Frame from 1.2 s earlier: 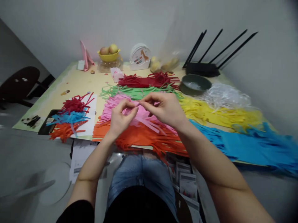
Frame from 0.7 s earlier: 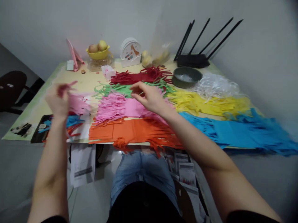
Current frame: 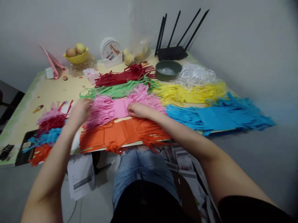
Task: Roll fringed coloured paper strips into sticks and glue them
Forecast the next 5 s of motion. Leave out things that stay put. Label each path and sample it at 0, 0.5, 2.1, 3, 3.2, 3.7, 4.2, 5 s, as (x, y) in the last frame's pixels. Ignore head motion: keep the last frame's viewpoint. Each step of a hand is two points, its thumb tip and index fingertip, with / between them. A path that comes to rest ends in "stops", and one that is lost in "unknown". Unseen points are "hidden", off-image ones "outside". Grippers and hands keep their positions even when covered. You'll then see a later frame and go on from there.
pink fringed paper strip: hidden hidden (113, 95) (97, 108) (90, 113) (125, 102) (130, 101) (137, 106)
left hand: (95, 108)/(95, 108) (123, 115)/(122, 113) (94, 101)/(94, 97) unknown

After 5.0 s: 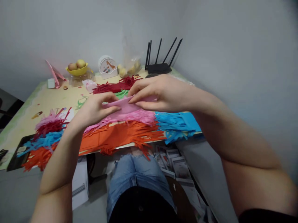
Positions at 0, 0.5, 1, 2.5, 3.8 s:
left hand: (120, 110)/(115, 106) (114, 109)/(111, 111) (106, 111)/(109, 113) (114, 115)/(112, 113) (117, 116)/(123, 116)
right hand: (137, 106)/(130, 108) (134, 105)/(134, 106) (141, 102)/(136, 107) (132, 111)/(130, 109) (127, 117)/(122, 115)

